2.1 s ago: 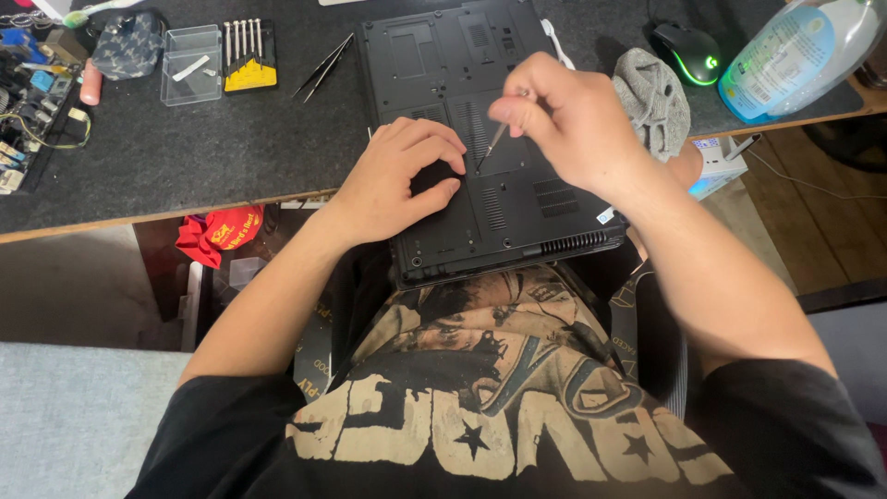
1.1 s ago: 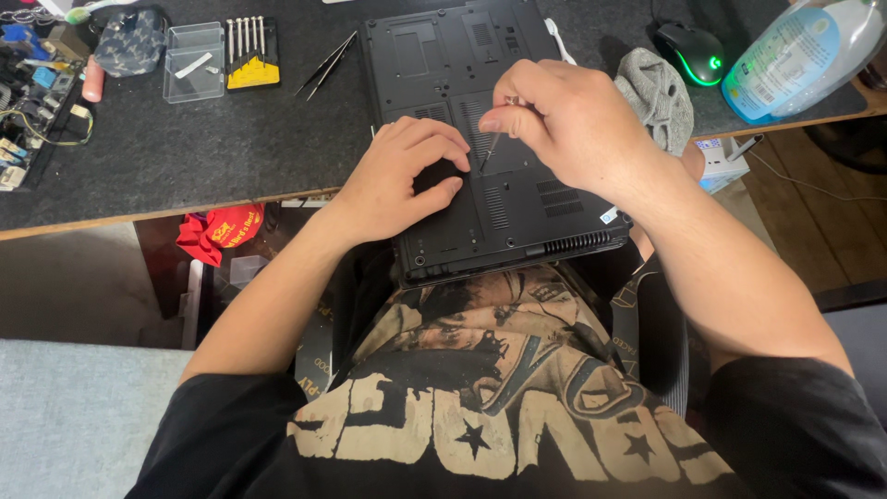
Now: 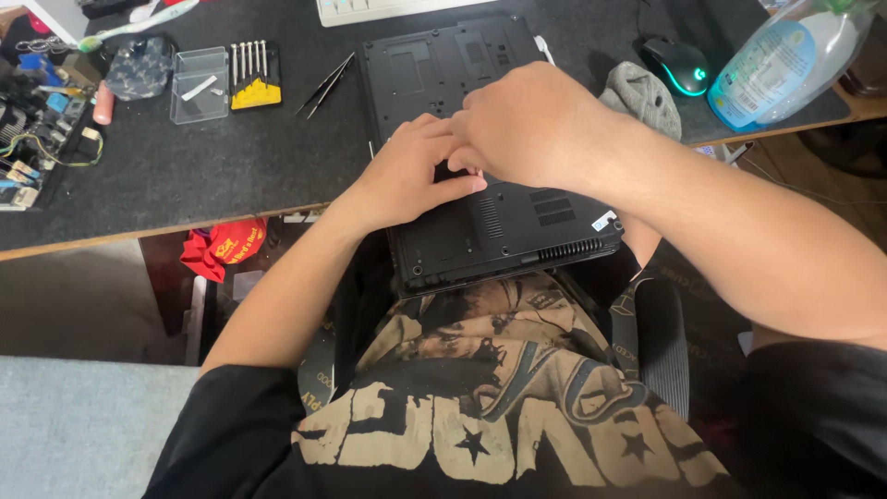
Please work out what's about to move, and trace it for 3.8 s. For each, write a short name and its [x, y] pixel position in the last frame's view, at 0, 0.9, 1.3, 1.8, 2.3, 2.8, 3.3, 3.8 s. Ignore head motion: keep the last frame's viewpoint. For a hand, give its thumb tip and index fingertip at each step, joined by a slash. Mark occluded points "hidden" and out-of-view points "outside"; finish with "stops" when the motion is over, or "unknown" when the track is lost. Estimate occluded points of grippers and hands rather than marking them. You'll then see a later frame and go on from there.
left hand: [485, 186]/[478, 190] [485, 188]/[473, 193] [483, 190]/[475, 195] [485, 187]/[480, 189] [484, 188]/[478, 193] [484, 188]/[476, 194] [482, 198]/[482, 167] [475, 294]/[490, 209]
right hand: [465, 155]/[496, 157] [464, 177]/[493, 173] [481, 142]/[498, 147] [462, 159]/[515, 163] [465, 166]/[520, 167] [502, 164]/[517, 182] [516, 101]/[522, 97] [581, 97]/[560, 95]

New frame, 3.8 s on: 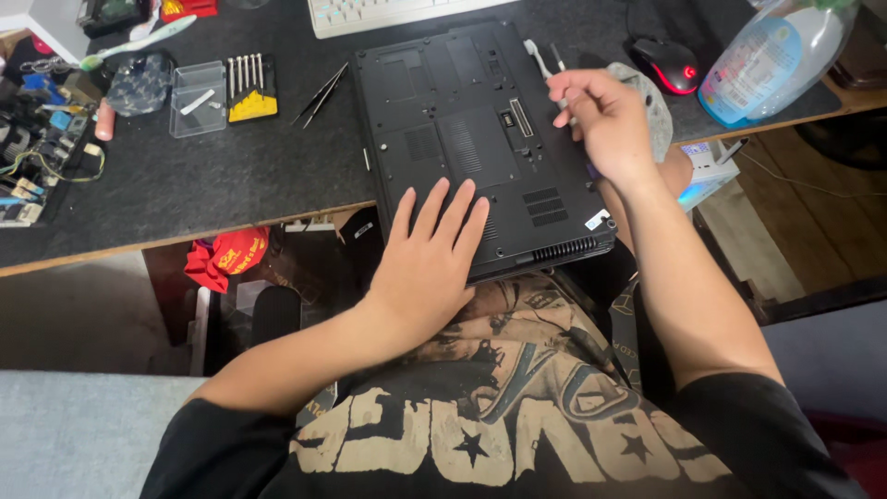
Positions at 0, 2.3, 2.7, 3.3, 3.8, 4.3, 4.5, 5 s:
black laptop: [471, 144] hidden [446, 126] [444, 144] [465, 145] [491, 141] [494, 138] [474, 112]
small silver screwdriver: [561, 69] hidden [589, 44] [613, 130] [635, 209] [560, 283] [499, 281] [456, 238]
left hand: [475, 296]/[487, 210] [54, 490]/[26, 464] [487, 299]/[473, 218] [410, 283]/[404, 240] [368, 241]/[377, 161] [386, 113]/[397, 89] [377, 80]/[363, 55] [356, 119]/[347, 98]

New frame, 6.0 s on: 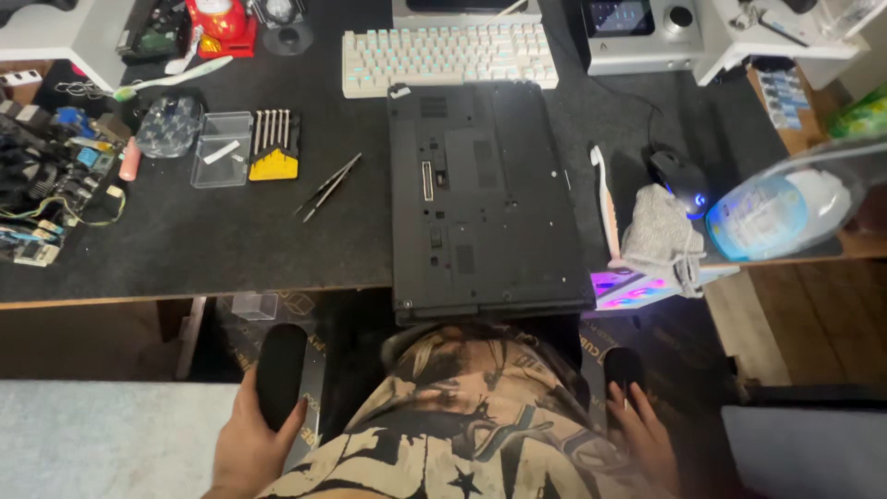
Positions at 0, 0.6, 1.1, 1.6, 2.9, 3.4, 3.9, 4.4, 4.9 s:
small silver screwdriver: [625, 398] [632, 392] [640, 386] [637, 405] hidden hidden hidden [636, 351] hidden
left hand: [306, 408]/[262, 376] [322, 410]/[276, 373] [317, 413]/[272, 381] [314, 431]/[269, 398] outside unknown
right hand: [612, 437]/[603, 401] [607, 395]/[614, 380] [631, 412]/[624, 390] [631, 422]/[624, 398] unknown

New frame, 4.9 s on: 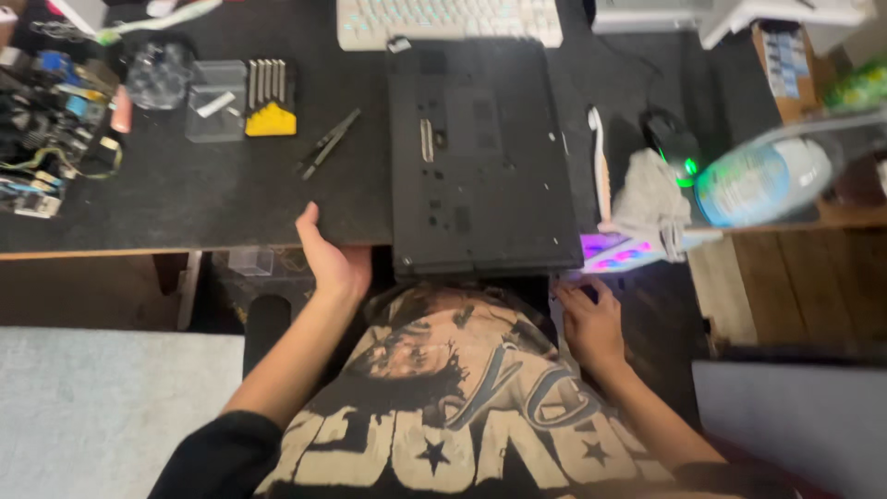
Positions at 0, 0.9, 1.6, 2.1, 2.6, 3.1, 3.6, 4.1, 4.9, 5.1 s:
small silver screwdriver: hidden hidden hidden hidden hidden hidden [522, 327] [519, 312] [265, 73] [261, 68]
left hand: [315, 199]/[335, 186] [338, 200]/[353, 189] [358, 216]/[381, 233] [219, 471]/[246, 457] unknown
right hand: [571, 307]/[558, 294] [595, 264]/[590, 236] [613, 230]/[600, 215] [583, 255]/[588, 246] [581, 266]/[578, 246] [543, 294]/[532, 278] [555, 352]/[526, 351] [533, 327]/[537, 321] [498, 331]/[487, 303] [496, 329]/[484, 312]

